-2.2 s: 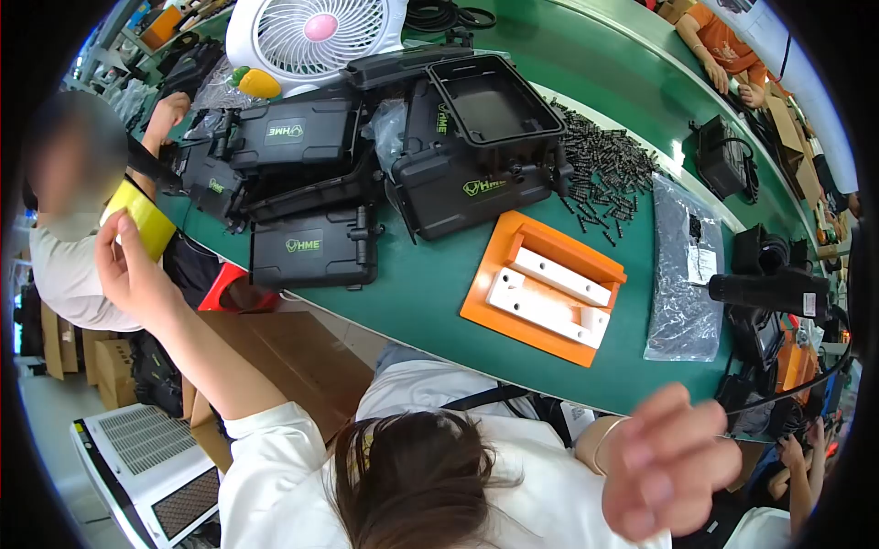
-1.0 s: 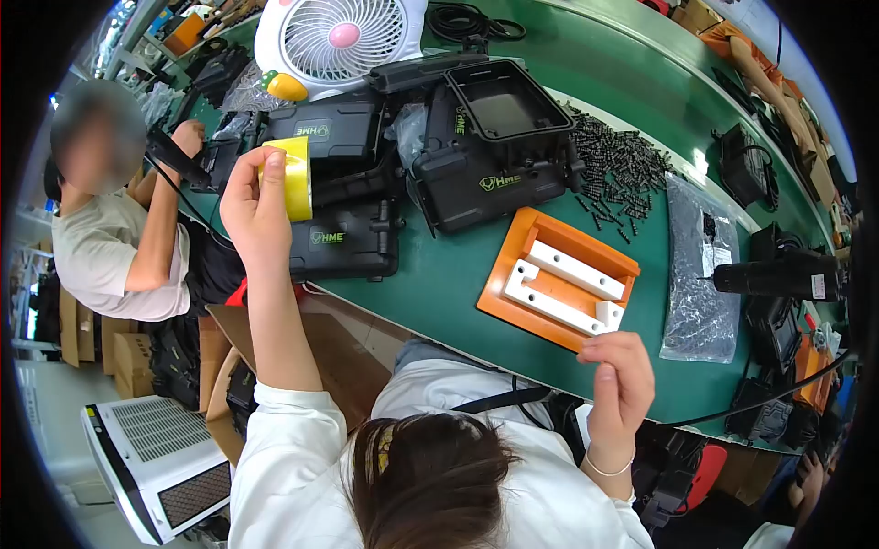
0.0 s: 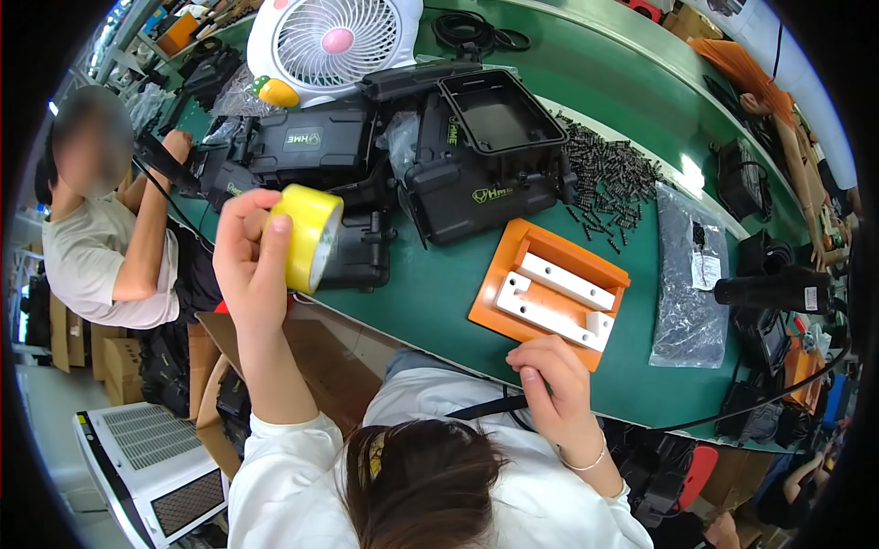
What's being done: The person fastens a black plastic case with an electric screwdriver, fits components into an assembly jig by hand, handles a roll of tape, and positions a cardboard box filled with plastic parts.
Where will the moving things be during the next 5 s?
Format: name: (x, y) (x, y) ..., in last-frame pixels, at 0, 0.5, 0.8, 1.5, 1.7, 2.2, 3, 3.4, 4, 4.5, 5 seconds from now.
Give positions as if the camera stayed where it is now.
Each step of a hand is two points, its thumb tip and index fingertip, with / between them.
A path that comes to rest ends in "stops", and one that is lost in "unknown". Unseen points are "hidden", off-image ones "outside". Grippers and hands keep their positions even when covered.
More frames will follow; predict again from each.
yellow tape roll: (310, 239) (325, 387) (306, 422) (295, 424) (297, 418) (299, 415) (273, 394) (286, 394) (329, 433) (362, 476) (349, 483)
left hand: (278, 217)/(275, 200) (303, 328)/(333, 349) (280, 349)/(322, 375) (275, 366)/(293, 378) (283, 361)/(294, 374) (288, 358)/(298, 375) (252, 362)/(282, 357) (289, 394)/(298, 367) (319, 440)/(317, 417) (365, 487)/(360, 469) (369, 496)/(357, 485)
right hand: (525, 369)/(516, 360) (375, 384)/(337, 372) (332, 414)/(277, 402) (287, 402)/(279, 398) (289, 395)/(279, 390) (298, 389)/(288, 385) (308, 358)/(291, 362) (310, 360)/(296, 361) (338, 364)/(340, 358) (345, 415)/(347, 412) (321, 408)/(321, 405)

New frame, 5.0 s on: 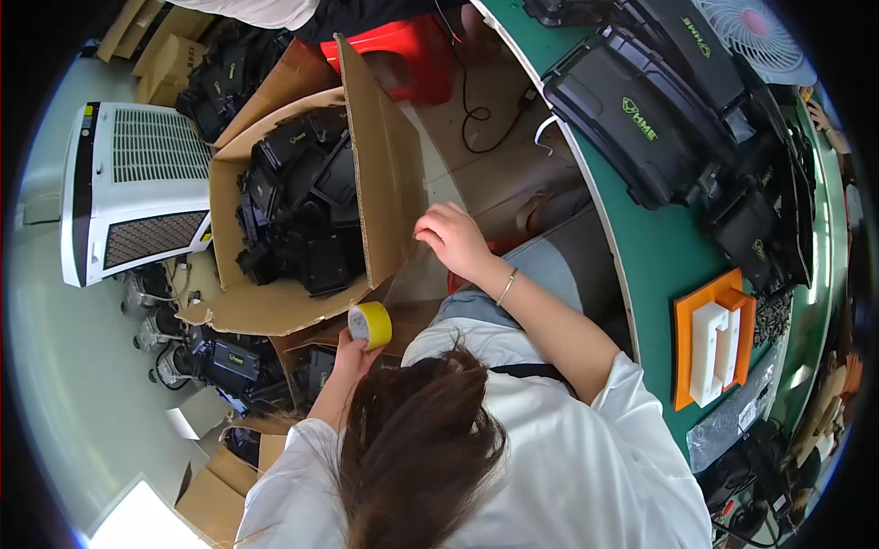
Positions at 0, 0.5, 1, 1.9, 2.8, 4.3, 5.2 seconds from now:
yellow tape roll: (369, 325) (355, 323) (354, 326) (366, 329) (313, 338) (286, 331) (225, 336)
cardboard box of black plastic parts: (309, 203) (309, 203) (302, 200) (306, 204) (304, 201) (323, 189) (317, 192)
left hand: (366, 343)/(358, 322) (355, 332)/(342, 314) (345, 328)/(343, 316) (347, 316)/(342, 307) (299, 327)/(298, 327) (271, 318)/(248, 302) (225, 338)/(217, 335)
right hand: (421, 236)/(426, 233) (387, 232)/(389, 226) (364, 218)/(374, 213) (371, 251)/(370, 226) (371, 279)/(374, 236) (388, 271)/(396, 273) (395, 266)/(401, 267)

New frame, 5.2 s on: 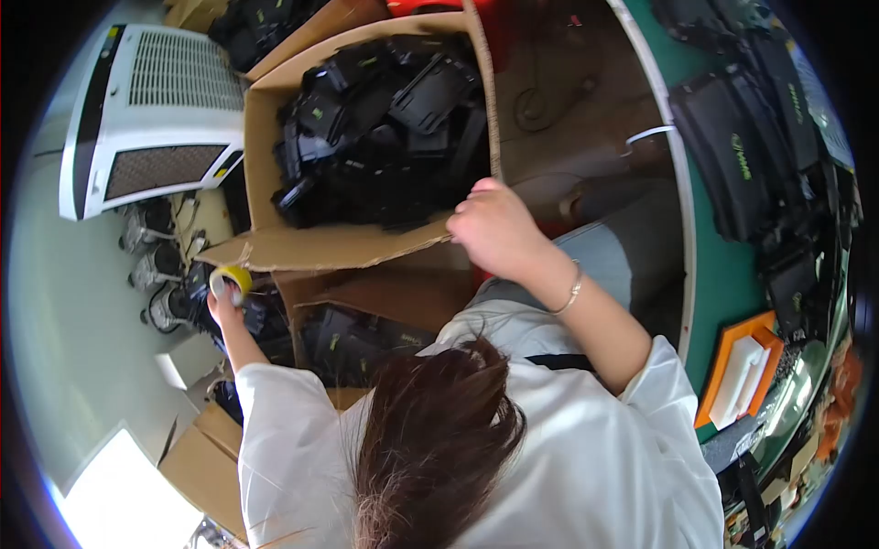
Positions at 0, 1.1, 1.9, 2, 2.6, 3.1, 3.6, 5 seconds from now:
yellow tape roll: (231, 283) (242, 273) (209, 272) (211, 273) (276, 302) (300, 288) (303, 262) (322, 283)
cardboard box of black plastic parts: (371, 137) (377, 146) (371, 147) (372, 145) (413, 159) (427, 155) (434, 138) (446, 141)
left hand: (231, 285)/(222, 281) (231, 254)/(229, 248) (208, 269)/(207, 270) (206, 272)/(207, 274) (277, 282)/(278, 268) (295, 269)/(291, 242) (301, 227)/(302, 222) (308, 251)/(309, 247)
right hand: (463, 236)/(469, 238) (458, 234)/(459, 234) (460, 235)/(461, 236) (464, 235)/(466, 237) (587, 193)/(585, 189) (465, 263)/(465, 259) (465, 264)/(466, 254) (599, 216)/(605, 207)

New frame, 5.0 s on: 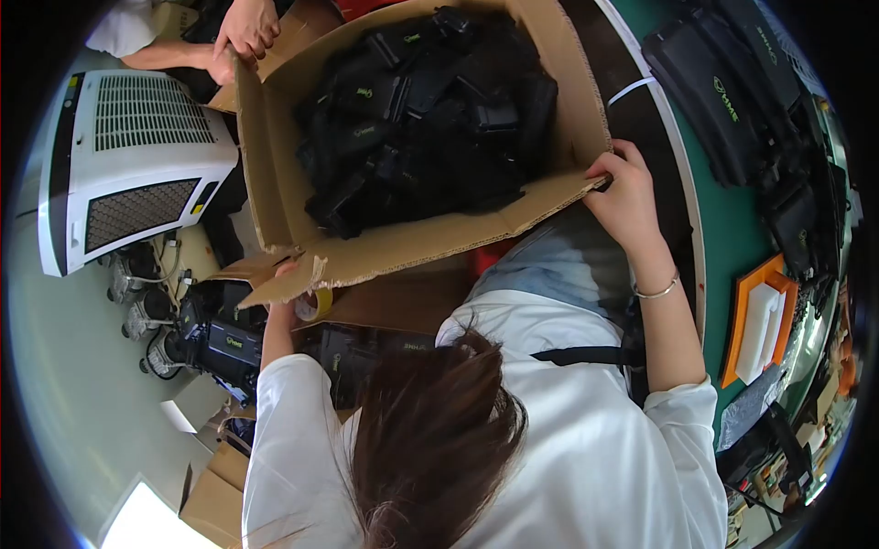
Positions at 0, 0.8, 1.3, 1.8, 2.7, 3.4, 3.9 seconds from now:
yellow tape roll: (312, 302) (241, 247) (256, 165) (320, 13) stops
cardboard box of black plastic parts: (419, 135) (416, 138) (406, 139) (416, 131) (430, 127) (432, 129) (436, 123)
left hand: (295, 273)/(296, 269) (234, 245)/(243, 248) (221, 219)/(237, 216) (245, 212)/(240, 219) (244, 229)/(233, 224) stops
right hand: (590, 185)/(595, 174) (600, 191)/(603, 175) (602, 191)/(603, 173) (600, 193)/(602, 170) (597, 192)/(606, 129) (585, 191)/(620, 132) (577, 194)/(608, 137)

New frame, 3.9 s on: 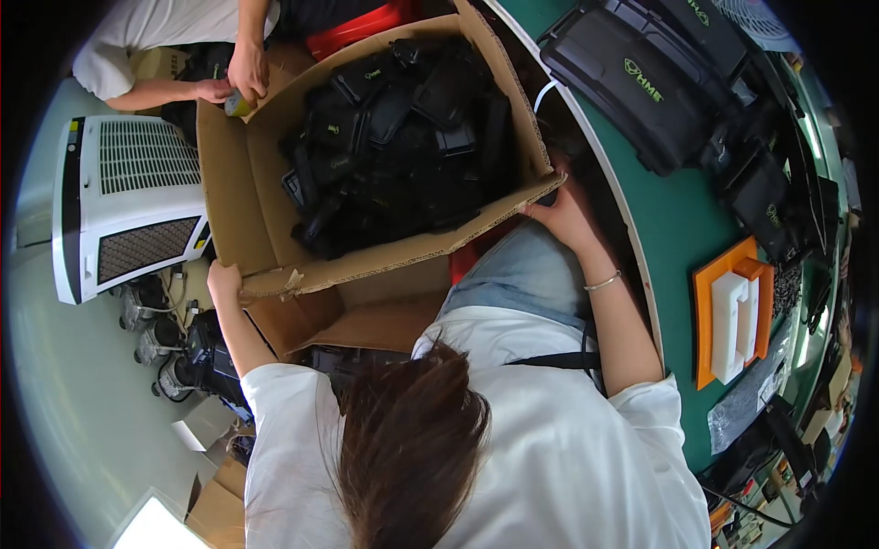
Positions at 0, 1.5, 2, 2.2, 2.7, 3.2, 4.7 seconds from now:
cardboard box of black plastic parts: (385, 158) (382, 153) (394, 142) (391, 143) (380, 145) (377, 147) (384, 142)
left hand: (233, 264)/(224, 260) (242, 201)/(213, 183) (326, 127)/(306, 102) (328, 133)/(304, 110) (318, 133)/(292, 111) unknown

